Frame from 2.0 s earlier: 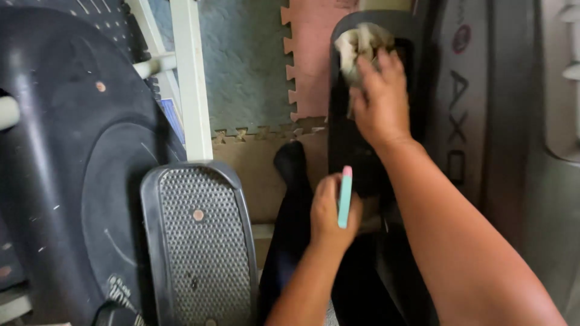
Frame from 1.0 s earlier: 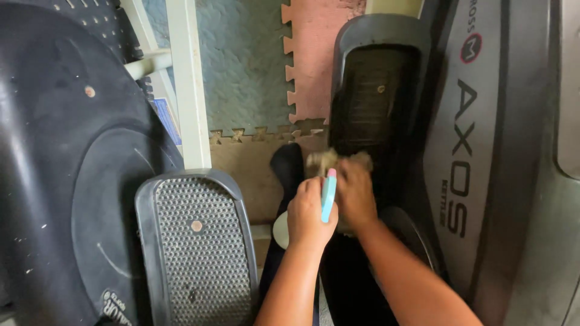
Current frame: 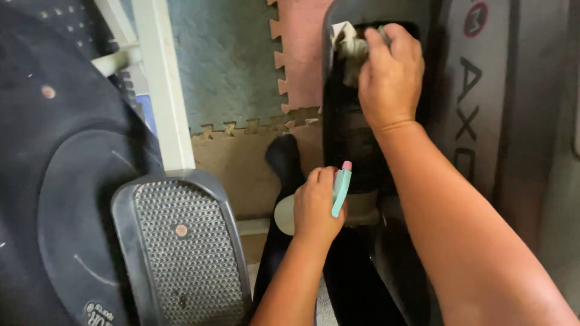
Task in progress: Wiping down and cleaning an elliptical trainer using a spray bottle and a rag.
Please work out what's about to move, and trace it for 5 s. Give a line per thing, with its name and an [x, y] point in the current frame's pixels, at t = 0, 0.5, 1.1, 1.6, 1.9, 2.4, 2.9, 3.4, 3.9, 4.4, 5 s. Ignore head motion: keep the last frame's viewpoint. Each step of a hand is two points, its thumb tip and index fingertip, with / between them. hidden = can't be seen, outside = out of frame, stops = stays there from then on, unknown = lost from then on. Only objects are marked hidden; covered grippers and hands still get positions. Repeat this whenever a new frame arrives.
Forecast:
spray bottle with teal trigger head: [317, 204] [313, 200] [311, 194] [303, 187] [304, 155] [285, 147] [288, 154] [292, 200] outside outside outside
beige rag: [355, 51] [364, 184] [374, 107] [362, 150] [368, 54] [350, 19] [373, 7] [382, 155] outside outside outside
left hand: [340, 191]/[335, 172] [342, 185]/[338, 164] [341, 180]/[336, 159] [334, 167]/[329, 147] [335, 131]/[330, 106] [311, 119]/[303, 102] [318, 133]/[311, 108] [333, 181]/[328, 155] outside/[445, 313] outside outside
right hand: [378, 64]/[374, 36] [358, 186]/[372, 175] [380, 141]/[386, 119] [364, 185]/[373, 153] [364, 74]/[387, 43] [319, 75]/[310, 58] [386, 49]/outside [376, 172]/[395, 153] outside outside outside

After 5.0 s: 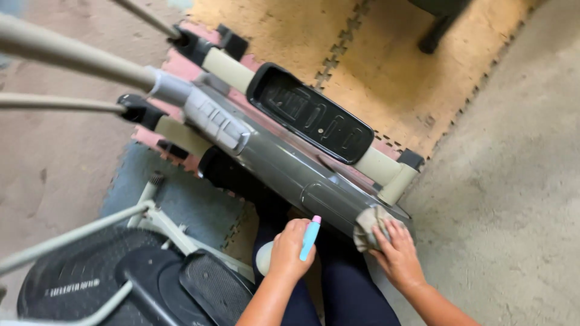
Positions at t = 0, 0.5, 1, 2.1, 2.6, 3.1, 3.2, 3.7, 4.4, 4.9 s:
spray bottle with teal trigger head: [288, 250] [256, 232] [321, 247] [385, 274] outside outside outside hidden hidden hidden
beige rag: [372, 227] [306, 176] [412, 241] [382, 265] [440, 250] [365, 159] [337, 125] hidden hidden hidden
left hand: [309, 243]/[310, 222] [279, 232]/[286, 212] [343, 250]/[352, 233] [406, 275]/[404, 261] outside outside outside unknown
right hand: [373, 250]/[375, 224] [298, 189]/[300, 164] [417, 233]/[422, 238] [388, 264]/[380, 257] [460, 250]/[441, 231] unknown

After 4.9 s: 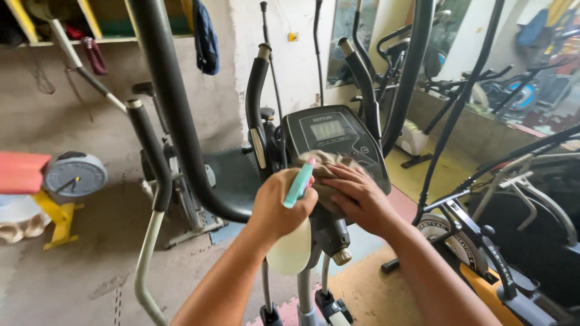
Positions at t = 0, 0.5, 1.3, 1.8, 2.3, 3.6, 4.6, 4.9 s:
spray bottle with teal trigger head: [292, 226] [297, 240] [261, 206] [262, 198] [262, 209] [279, 225] [256, 255] [252, 261]
beige rag: [332, 176] [358, 158] [281, 119] [285, 121] [316, 192] [341, 165] [350, 223] [285, 209]
left hand: [310, 188]/[309, 184] [320, 193]/[310, 195] [280, 160]/[277, 164] [282, 155]/[279, 157] [284, 164]/[281, 167] [304, 182]/[303, 182] [277, 214]/[277, 212] [265, 226]/[267, 224]
right hand: [334, 195]/[327, 179] [362, 165]/[362, 151] [295, 130]/[285, 115] [289, 145]/[282, 134] [334, 211]/[318, 199] [352, 184]/[346, 159] [366, 246]/[352, 233] [288, 227]/[286, 202]

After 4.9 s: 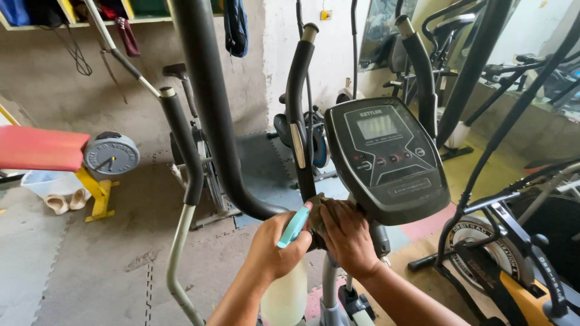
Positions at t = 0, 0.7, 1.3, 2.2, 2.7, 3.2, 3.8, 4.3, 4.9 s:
spray bottle with teal trigger head: [286, 272] [300, 290] [324, 299] [360, 260] [368, 266] [370, 268] [373, 271] [376, 272] [369, 262]
beige rag: [321, 214] [349, 236] [373, 241] [428, 200] [414, 187] [412, 190] [405, 176] [409, 170] [412, 163]
left hand: [302, 235]/[302, 231] [321, 252]/[324, 244] [350, 258]/[348, 254] [371, 245]/[378, 222] [383, 250]/[384, 228] [386, 249]/[387, 226] [388, 254]/[390, 229] [388, 250]/[388, 228] [377, 246]/[385, 221]
right hand: [323, 233]/[323, 208] [368, 254]/[357, 237] [376, 247]/[388, 227] [421, 238]/[402, 214] [408, 223]/[386, 197] [399, 213]/[389, 191] [414, 194]/[407, 174] [418, 192]/[413, 169] [416, 192]/[415, 167]

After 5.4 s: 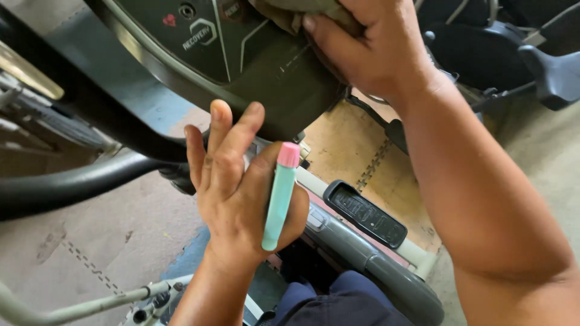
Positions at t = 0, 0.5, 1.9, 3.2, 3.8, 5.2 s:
spray bottle with teal trigger head: [277, 208] [279, 216] [311, 160] [361, 67] [380, 67] [366, 67]
beige rag: [299, 13] outside outside outside outside [224, 120]
left hand: [284, 169]/[284, 146] [296, 186]/[286, 152] [293, 158]/[281, 152] [354, 28]/[341, 60] [365, 38]/[360, 47] [353, 40]/[345, 57]
right hand: [311, 32]/[306, 5] [304, 57]/[276, 3] outside outside outside [231, 104]/[195, 140]

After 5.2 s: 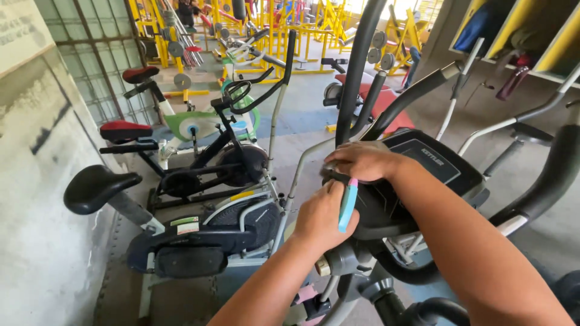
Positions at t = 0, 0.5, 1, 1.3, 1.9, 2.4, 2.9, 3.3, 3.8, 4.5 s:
spray bottle with teal trigger head: [340, 217] [302, 235] [254, 244] [259, 250] [273, 268] [291, 279] [289, 294] [288, 274] [294, 279] [295, 282]
beige rag: [337, 168] [334, 164] [333, 213] [324, 170] [329, 263] [325, 259] [329, 236] [323, 227] [360, 254] [376, 246]
left hand: [354, 209]/[342, 194] [317, 202]/[316, 190] [276, 214]/[282, 203] [280, 218]/[287, 205] [298, 243]/[300, 233] [311, 256]/[311, 250] [316, 268]/[318, 262] [312, 253]/[317, 243] [321, 261]/[325, 253] [322, 265]/[326, 262]
right hand: [340, 166]/[333, 159] [319, 186]/[319, 178] [345, 250]/[323, 234] [315, 199]/[304, 190] [354, 293]/[334, 274] [319, 251]/[313, 234] [329, 265]/[323, 247] [330, 257]/[322, 239] [360, 282]/[356, 263] [352, 255]/[348, 231]

